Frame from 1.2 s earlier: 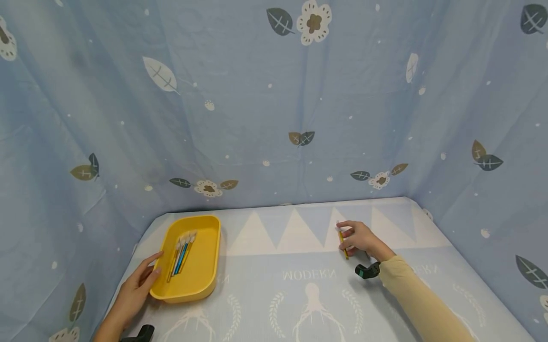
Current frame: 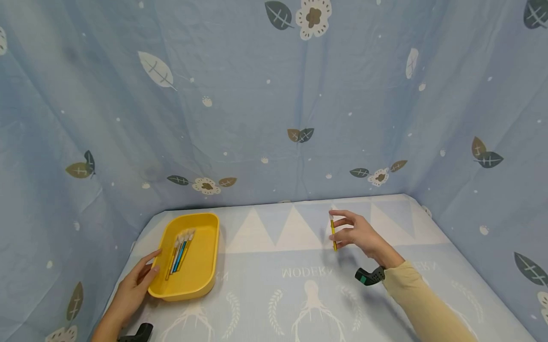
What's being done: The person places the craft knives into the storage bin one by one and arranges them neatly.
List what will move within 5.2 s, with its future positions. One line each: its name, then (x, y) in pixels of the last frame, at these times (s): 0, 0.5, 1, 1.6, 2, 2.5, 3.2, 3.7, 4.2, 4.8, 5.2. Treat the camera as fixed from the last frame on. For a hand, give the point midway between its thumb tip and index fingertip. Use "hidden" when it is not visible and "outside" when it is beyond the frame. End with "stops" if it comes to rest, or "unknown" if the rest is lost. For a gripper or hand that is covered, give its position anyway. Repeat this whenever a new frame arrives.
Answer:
gold craft knife: (333, 230) (323, 230) (305, 237) (274, 240) (254, 234) (234, 229) (206, 226) (193, 233) (183, 242) (176, 253) (173, 256)
right hand: (327, 224) (317, 223) (299, 228) (266, 230) (247, 228) (228, 223) (199, 221) (185, 226) (175, 234) (171, 241) (170, 244)

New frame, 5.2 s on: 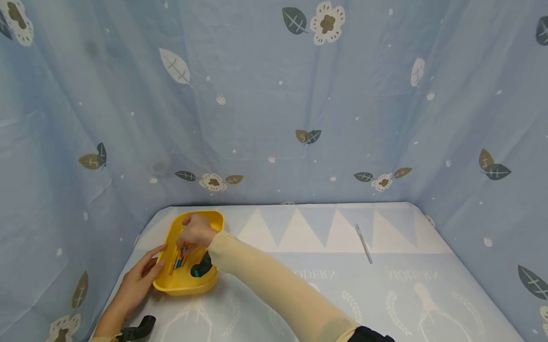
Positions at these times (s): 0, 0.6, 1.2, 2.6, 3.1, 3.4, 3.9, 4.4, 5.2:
right hand: (176, 238) (174, 240) (173, 241) (173, 231) (172, 222) (172, 219) (182, 214) (203, 212) (257, 216)

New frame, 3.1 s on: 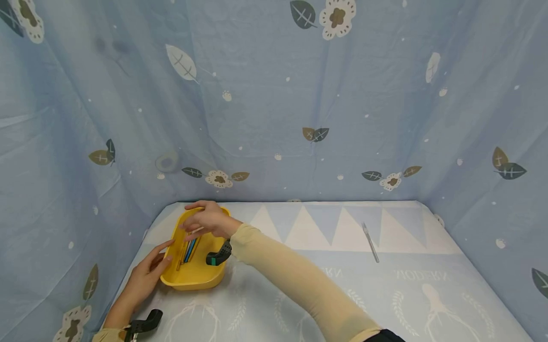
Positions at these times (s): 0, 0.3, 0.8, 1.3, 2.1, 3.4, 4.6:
right hand: (178, 219) (177, 216) (186, 212) (207, 210) (262, 216) (344, 226) (368, 231)

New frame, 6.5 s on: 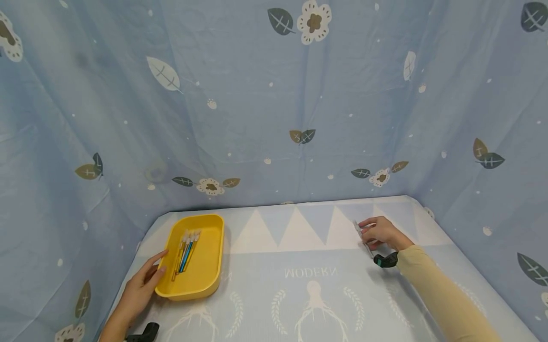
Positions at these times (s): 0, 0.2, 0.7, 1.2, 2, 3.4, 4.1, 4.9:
silver craft knife: (364, 239) (364, 240) (363, 238) (356, 236) (329, 229) (255, 219) (220, 225) (195, 236)
right hand: (360, 234) (359, 233) (360, 231) (351, 227) (325, 219) (253, 211) (216, 219) (192, 227)

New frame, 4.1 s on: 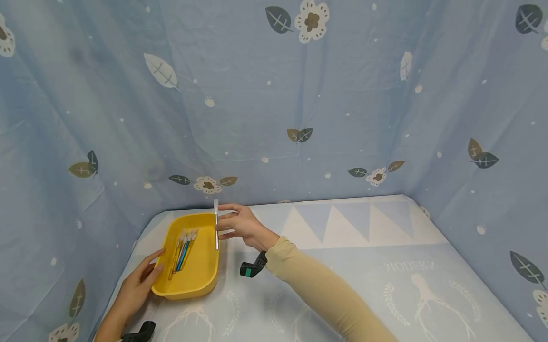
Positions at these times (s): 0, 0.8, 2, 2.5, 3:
silver craft knife: (217, 224) (192, 235) (174, 250) (172, 257) (173, 259)
right hand: (213, 218) (188, 226) (171, 240) stops

